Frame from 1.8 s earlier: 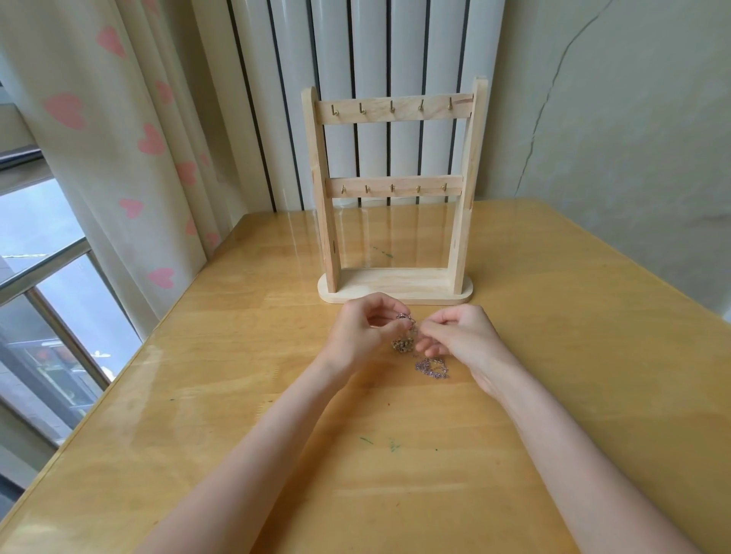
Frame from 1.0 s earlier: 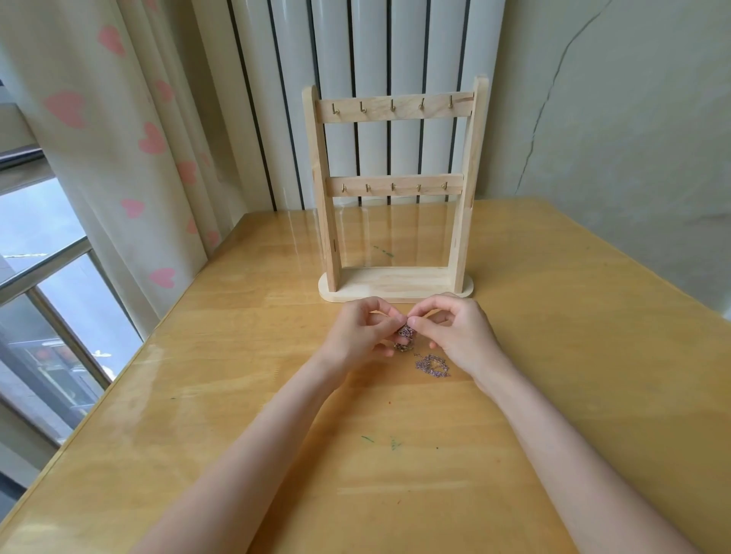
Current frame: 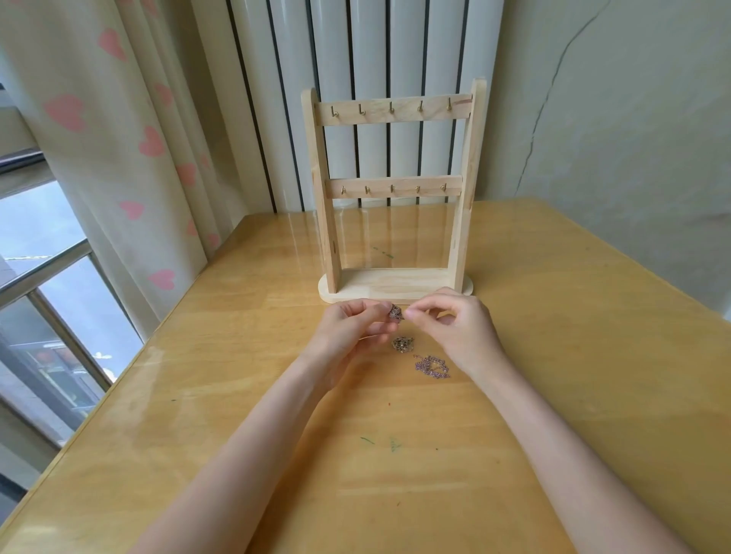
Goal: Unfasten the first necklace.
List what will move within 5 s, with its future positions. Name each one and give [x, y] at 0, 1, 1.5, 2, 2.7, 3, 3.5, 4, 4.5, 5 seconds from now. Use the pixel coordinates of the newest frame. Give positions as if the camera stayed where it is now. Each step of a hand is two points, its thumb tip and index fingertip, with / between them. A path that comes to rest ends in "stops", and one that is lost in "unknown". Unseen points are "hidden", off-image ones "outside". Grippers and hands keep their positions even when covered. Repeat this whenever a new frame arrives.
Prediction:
silver necklace with purple beads: [395, 314] [412, 322] [419, 329] [419, 328] [420, 334] [414, 333] [415, 348] [412, 321] [421, 331] [418, 322]
left hand: [392, 302]/[395, 311] [402, 307]/[402, 320] [417, 320]/[420, 319] [415, 320]/[410, 322] [420, 324]/[418, 317] [412, 317]/[401, 307] [402, 338]/[413, 339] [402, 313]/[401, 323] [422, 323]/[420, 322] [418, 332]/[412, 319]
right hand: [403, 314]/[406, 316] [421, 319]/[425, 323] [423, 321]/[426, 325] [417, 317]/[418, 322] [415, 315]/[412, 324] [414, 321]/[413, 322] [408, 335]/[415, 348] [430, 301]/[432, 305] [427, 294]/[428, 300] [434, 299]/[433, 293]

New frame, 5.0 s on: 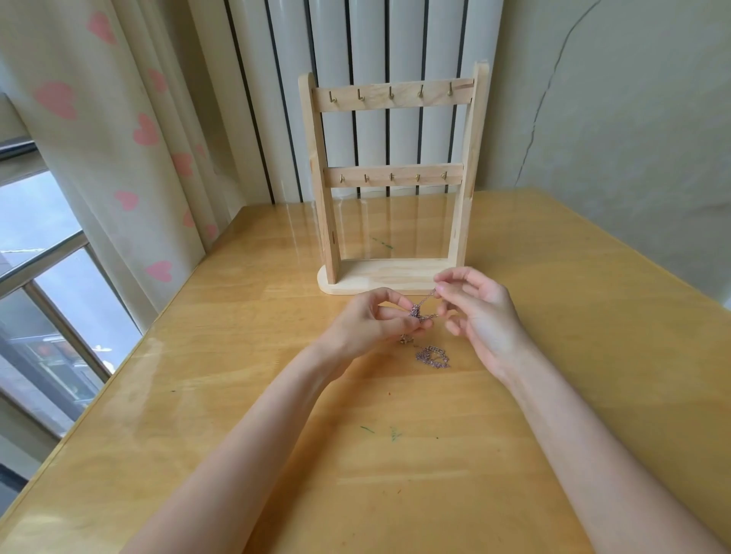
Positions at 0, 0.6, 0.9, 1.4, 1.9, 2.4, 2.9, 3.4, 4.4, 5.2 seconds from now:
silver necklace with purple beads: [418, 312] [410, 328] [413, 325] [410, 348] [408, 348] [418, 324] [416, 331] [419, 331] [419, 335] [411, 327]
left hand: [419, 322]/[413, 309] [408, 332]/[404, 323] [411, 326]/[410, 324] [409, 337]/[408, 337] [404, 332]/[403, 338] [403, 318]/[402, 314] [412, 319]/[414, 324] [414, 313]/[415, 318] [414, 322]/[408, 308] [409, 321]/[408, 327]
right hand: [434, 289]/[434, 283] [408, 321]/[408, 324] [415, 320]/[418, 324] [409, 322]/[411, 333] [402, 315]/[409, 327] [415, 305]/[415, 316] [412, 312]/[411, 322] [422, 319]/[430, 324] [419, 313]/[421, 318] [421, 315]/[421, 324]

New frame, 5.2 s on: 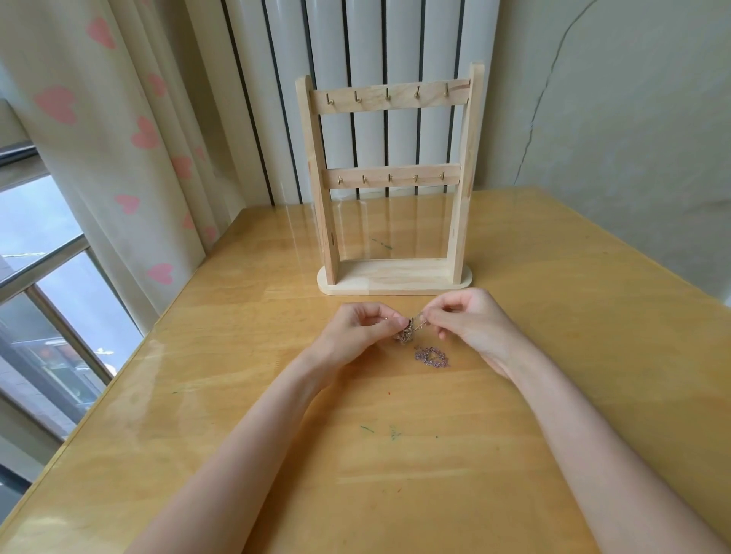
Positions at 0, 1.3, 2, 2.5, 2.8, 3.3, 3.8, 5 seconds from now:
silver necklace with purple beads: [410, 327] [416, 317] [407, 322] [421, 324] [432, 323] [421, 329] [423, 323] [414, 319]
left hand: [408, 320]/[407, 327] [410, 320]/[412, 309] [406, 305]/[393, 296] [415, 319]/[414, 313] [413, 308]/[415, 312] [414, 311]/[416, 321] [414, 306]/[412, 313] [411, 311]/[412, 314]
right hand: [420, 315]/[420, 323] [426, 296]/[423, 293] [406, 308]/[408, 307] [425, 315]/[438, 319] [429, 311]/[441, 313] [418, 314]/[429, 317] [421, 309]/[421, 313] [418, 316]/[427, 308]

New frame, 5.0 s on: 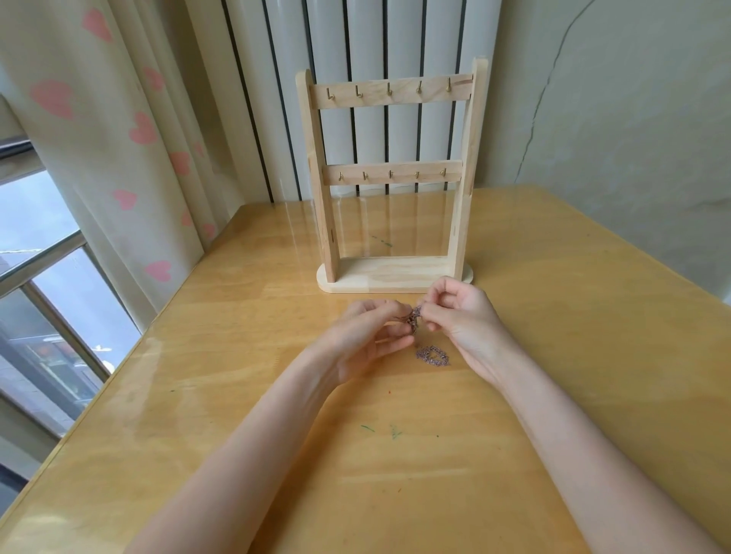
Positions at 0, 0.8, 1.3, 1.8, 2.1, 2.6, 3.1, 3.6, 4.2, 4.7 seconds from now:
silver necklace with purple beads: [415, 318] [423, 325] [417, 325] [407, 313] [417, 318] [400, 313] [425, 335] [430, 317] [431, 305] [401, 321]
left hand: [412, 309]/[413, 312] [421, 320]/[417, 318] [414, 307]/[411, 314] [396, 298]/[393, 300] [419, 312]/[424, 305] [399, 293]/[405, 305] [400, 298]/[409, 276] [425, 316]/[429, 305] [413, 300]/[412, 301] [390, 277]/[386, 275]
right hand: [419, 314]/[428, 306] [420, 314]/[429, 293] [421, 318]/[430, 298] [409, 320]/[409, 313] [416, 305]/[409, 308] [414, 310]/[409, 299] [426, 305]/[416, 304] [427, 291]/[421, 280] [434, 283]/[431, 272] [415, 313]/[413, 291]

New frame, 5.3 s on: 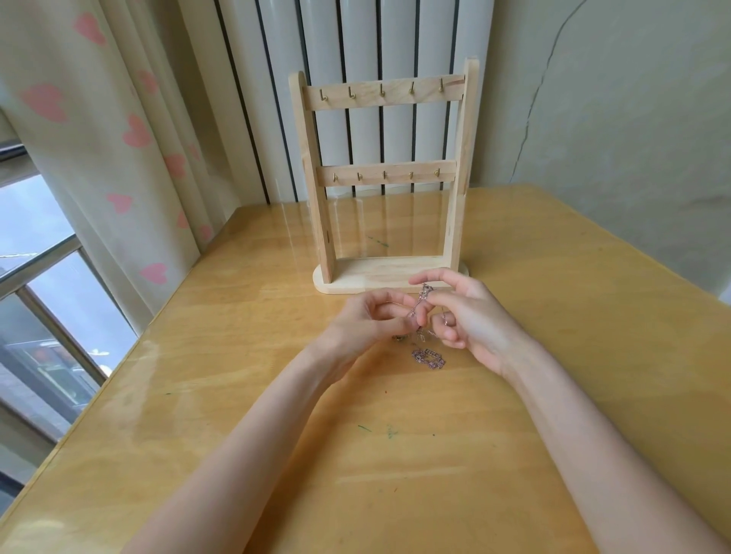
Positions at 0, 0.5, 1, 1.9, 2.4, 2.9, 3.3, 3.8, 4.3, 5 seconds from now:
silver necklace with purple beads: [425, 304] [415, 298] [409, 313] [408, 313] [413, 323] [410, 316] [411, 314] [410, 324] [410, 318] [412, 336]
left hand: [421, 322]/[423, 307] [402, 296]/[401, 299] [401, 303]/[402, 310] [406, 303]/[406, 301] [412, 307]/[417, 311] [412, 300]/[411, 304] [409, 314]/[408, 313] [408, 314]/[404, 319] [407, 310]/[408, 308] [398, 322]/[403, 328]
right hand: [425, 304]/[408, 288] [421, 294]/[421, 290] [410, 300]/[408, 306] [411, 292]/[410, 303] [417, 303]/[420, 316] [411, 302]/[414, 304] [414, 300]/[415, 312] [409, 308]/[414, 316] [411, 310]/[415, 315] [404, 309]/[409, 319]

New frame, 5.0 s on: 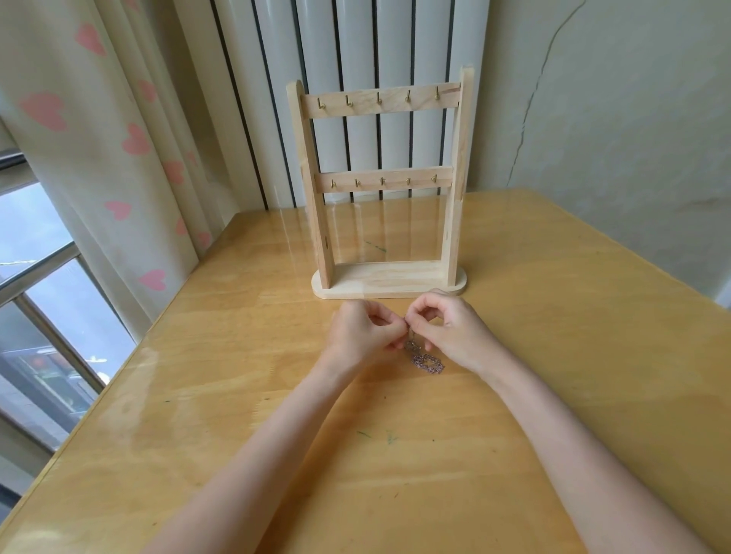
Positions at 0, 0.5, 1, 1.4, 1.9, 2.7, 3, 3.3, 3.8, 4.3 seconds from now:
silver necklace with purple beads: [411, 342] [414, 335] [415, 336] [418, 328] [415, 335] [422, 327] [414, 332] [418, 342] [414, 325] [414, 318]
left hand: [397, 327]/[402, 333] [402, 324]/[402, 333] [406, 327]/[405, 330] [406, 322]/[408, 324] [407, 337]/[408, 338] [416, 319]/[408, 322] [406, 319]/[403, 323] [416, 327]/[409, 326] [404, 311]/[404, 317] [407, 306]/[410, 320]
right hand: [403, 315]/[408, 324] [410, 314]/[415, 320] [411, 320]/[416, 322] [415, 315]/[420, 312] [407, 319]/[412, 319] [417, 310]/[423, 312] [407, 309]/[411, 315] [416, 325]/[416, 331] [413, 316]/[418, 313] [414, 309]/[421, 306]

